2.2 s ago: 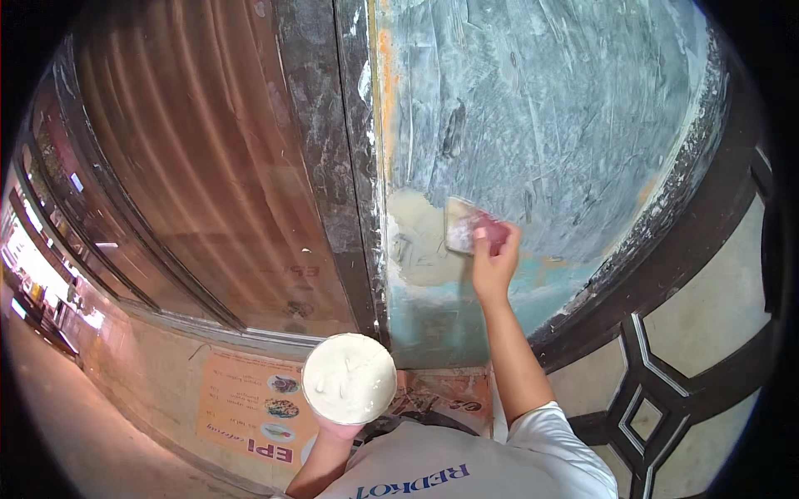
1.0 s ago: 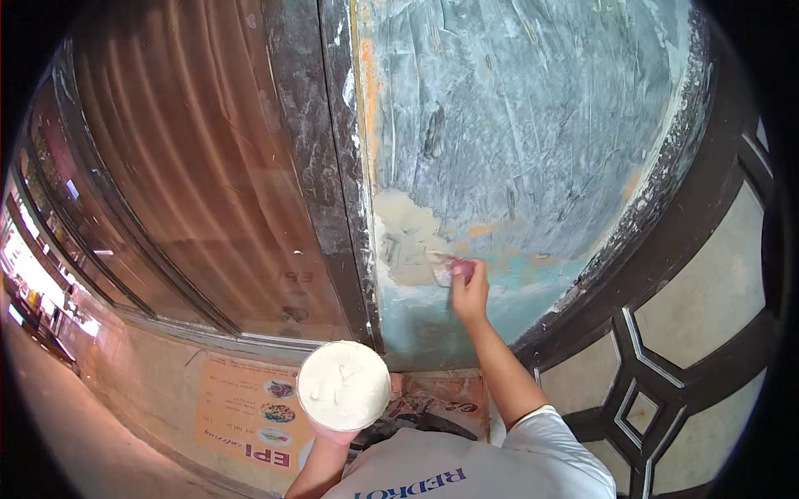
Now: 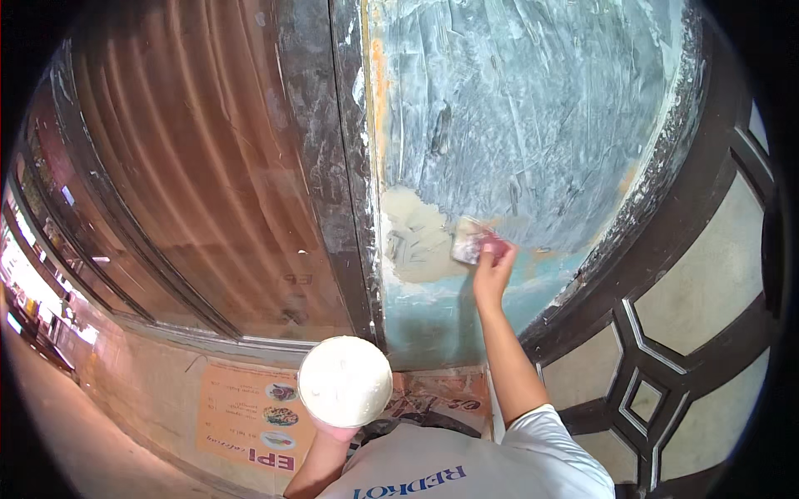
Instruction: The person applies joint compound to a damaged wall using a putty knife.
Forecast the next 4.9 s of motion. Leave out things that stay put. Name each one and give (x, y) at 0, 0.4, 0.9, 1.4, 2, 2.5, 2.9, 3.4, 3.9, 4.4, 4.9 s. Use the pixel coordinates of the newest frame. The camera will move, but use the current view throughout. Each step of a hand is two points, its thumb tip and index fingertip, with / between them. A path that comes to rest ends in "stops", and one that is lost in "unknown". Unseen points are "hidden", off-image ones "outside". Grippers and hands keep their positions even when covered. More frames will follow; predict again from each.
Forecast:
round tub of white joint compound: (345, 382) (349, 381) (358, 382) (376, 382) (411, 383) (412, 390) (413, 395) (388, 393) (348, 390) (343, 373) (331, 365)
red putty knife: (476, 243) (464, 249) (477, 244) (462, 316) (463, 280) (461, 280) (454, 348) (430, 320) (440, 297) (442, 280) (413, 279)
left hand: (306, 374)/(333, 351) (309, 377)/(336, 353) (315, 379)/(347, 353) (335, 380)/(363, 352) (370, 383)/(397, 355) unknown
right hand: (482, 246)/(489, 242) (487, 247)/(491, 243) (487, 242)/(495, 237) (474, 307)/(476, 302) (470, 284)/(471, 277) (472, 284)/(474, 276) (459, 340)/(458, 337) (440, 322)/(442, 319) (449, 297)/(447, 300) (446, 285)/(448, 284) (426, 278)/(438, 279)

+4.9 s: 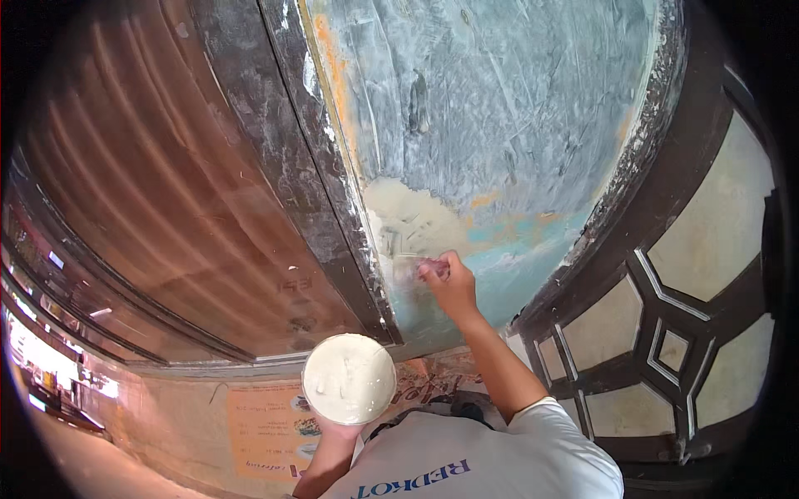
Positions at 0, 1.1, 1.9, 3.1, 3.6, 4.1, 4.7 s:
round tub of white joint compound: (350, 379) (334, 378) (336, 381) hidden (344, 383) (357, 377) (381, 374)
red putty knife: (417, 271) (399, 276) (424, 305) (442, 308) (441, 273) (439, 254) (466, 265)
right hand: (430, 266)/(442, 264) (411, 277)/(423, 275) (431, 300)/(440, 299) (451, 301)/(450, 299) (451, 268)/(449, 269) (451, 256)/(451, 252) (473, 265)/(474, 269)

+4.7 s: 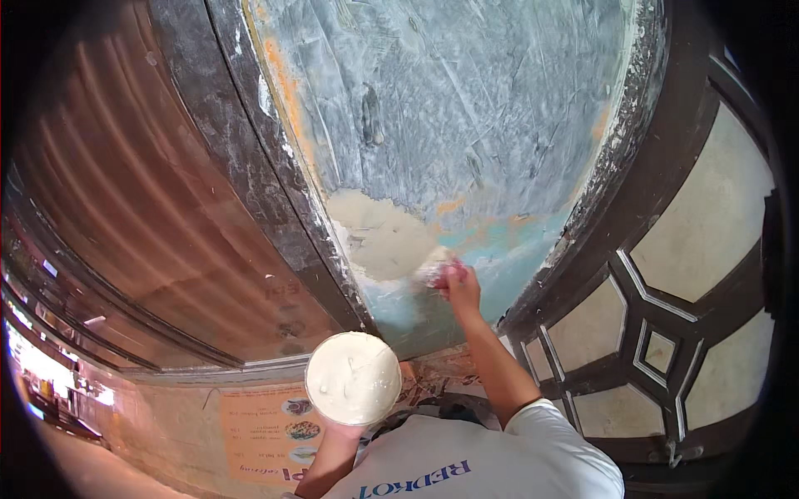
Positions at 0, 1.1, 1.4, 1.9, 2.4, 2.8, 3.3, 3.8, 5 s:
round tub of white joint compound: (353, 379) (332, 385) (342, 376) (336, 379) (335, 378) (336, 380) (332, 382) (328, 381) (324, 386)
red putty knife: (441, 269) (431, 299) (387, 265) (375, 269) (376, 268) (373, 279) (386, 295) (396, 301) (406, 290)
left hand: (313, 377)/(338, 352) (296, 385)/(319, 359) (304, 375)/(329, 348) (301, 379)/(322, 353) (298, 382)/(318, 354) (298, 381)/(317, 354) (289, 386)/(310, 358) (294, 382)/(310, 358) (292, 392)/(307, 365)
right hand: (447, 270)/(449, 274) (443, 296)/(440, 293) (403, 268)/(406, 268) (393, 271)/(395, 274) (393, 275)/(396, 276) (393, 281)/(395, 284) (403, 295)/(402, 293) (413, 298)/(411, 298) (421, 290)/(424, 288)

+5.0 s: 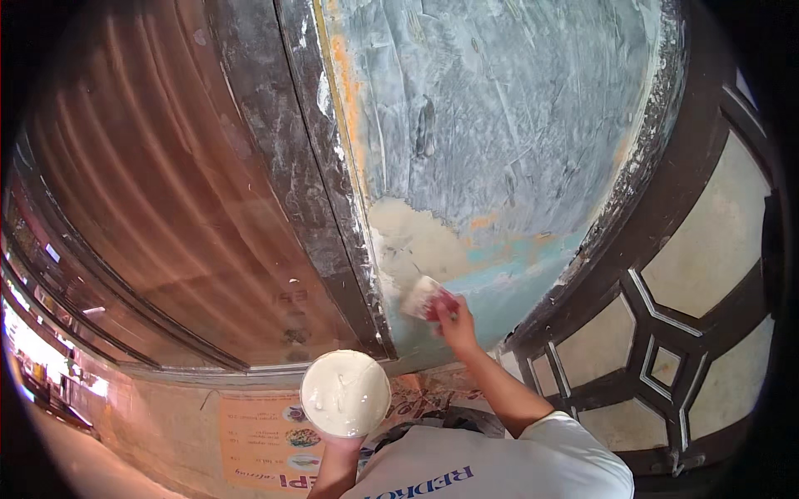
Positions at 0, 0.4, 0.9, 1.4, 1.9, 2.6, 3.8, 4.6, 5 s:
round tub of white joint compound: (345, 394) (350, 389) (349, 386) (344, 390) (347, 390) (352, 396) (405, 368) (446, 350) (457, 361)
red putty knife: (427, 301) (437, 304) (419, 287) (433, 287) (435, 290) (457, 302) (486, 282) (502, 298) (479, 309)
left hand: (311, 399)/(327, 372) (315, 393)/(334, 367) (326, 386)/(336, 361) (310, 392)/(327, 368) (310, 389)/(333, 366) (314, 397)/(338, 372) (366, 374)/(391, 338) (404, 357)/(429, 318) (417, 362)/(442, 328)
right hand: (442, 302)/(444, 299) (446, 303)/(444, 301) (432, 293)/(429, 287) (444, 289)/(446, 283) (447, 290)/(444, 290) (465, 299)/(461, 299) (500, 277)/(493, 272) (510, 281)/(514, 267) (474, 291)/(473, 273)

